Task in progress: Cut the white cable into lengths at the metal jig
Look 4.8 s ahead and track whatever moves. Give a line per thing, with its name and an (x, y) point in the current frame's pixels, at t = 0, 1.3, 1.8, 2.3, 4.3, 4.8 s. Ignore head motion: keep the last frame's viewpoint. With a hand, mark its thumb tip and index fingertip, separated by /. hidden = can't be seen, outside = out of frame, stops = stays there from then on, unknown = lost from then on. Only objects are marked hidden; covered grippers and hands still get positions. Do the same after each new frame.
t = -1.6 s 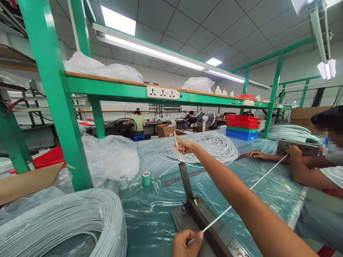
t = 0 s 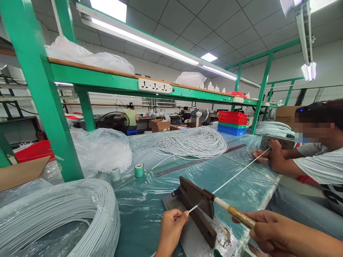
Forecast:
cutter blade lever with wooden handle: (225, 206) (213, 178) (173, 151) stops
white cable: (193, 208) (179, 205) hidden hidden (196, 191) (199, 197)
left hand: (190, 209)/(185, 222) (176, 211)/(181, 219) unknown
right hand: (247, 230)/(231, 222) (238, 158)/(216, 173) (174, 121)/(168, 132) (176, 168)/(174, 172) (227, 154)/(226, 157) unknown

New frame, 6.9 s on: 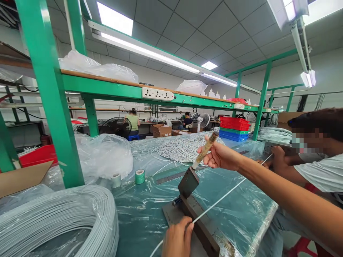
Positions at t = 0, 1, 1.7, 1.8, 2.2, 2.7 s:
cutter blade lever with wooden handle: (196, 163) (222, 195) (229, 212) stops
left hand: (189, 222)/(192, 228) (197, 217)/(192, 231) (194, 217)/(191, 229) (195, 218)/(191, 230) (194, 220)/(189, 231) (194, 221)/(189, 231)
right hand: (205, 138)/(197, 152) (237, 195)/(227, 198) (251, 226)/(234, 216) (251, 227)/(234, 216) unknown

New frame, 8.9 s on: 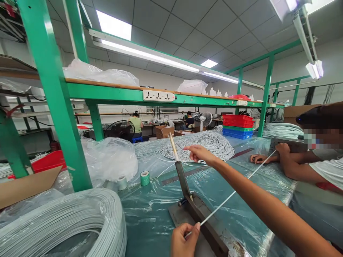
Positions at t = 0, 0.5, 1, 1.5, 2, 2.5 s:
cutter blade lever with wooden handle: (177, 160) (177, 159) (201, 166) (235, 211) (237, 213) (237, 214)
left hand: (199, 220)/(193, 239) (198, 218)/(191, 235) (199, 219)/(191, 235) (199, 221)/(192, 234) (198, 224)/(200, 234) (206, 219)/(199, 233)
right hand: (186, 149)/(183, 152) (174, 135)/(172, 147) (209, 140)/(205, 155) (258, 225)/(239, 209) (255, 236)/(255, 233) (254, 237)/(248, 232)

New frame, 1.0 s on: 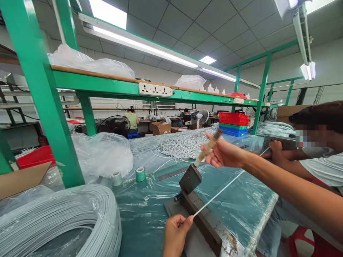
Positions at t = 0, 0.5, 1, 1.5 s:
cutter blade lever with wooden handle: (197, 162) (230, 206) (231, 208) (232, 209)
left hand: (194, 214)/(186, 229) (193, 216)/(187, 229) (193, 219)/(195, 228) (201, 214)/(193, 228)
right hand: (206, 136)/(202, 151) (251, 219)/(233, 204) (249, 230)/(248, 226) (248, 231)/(242, 226)

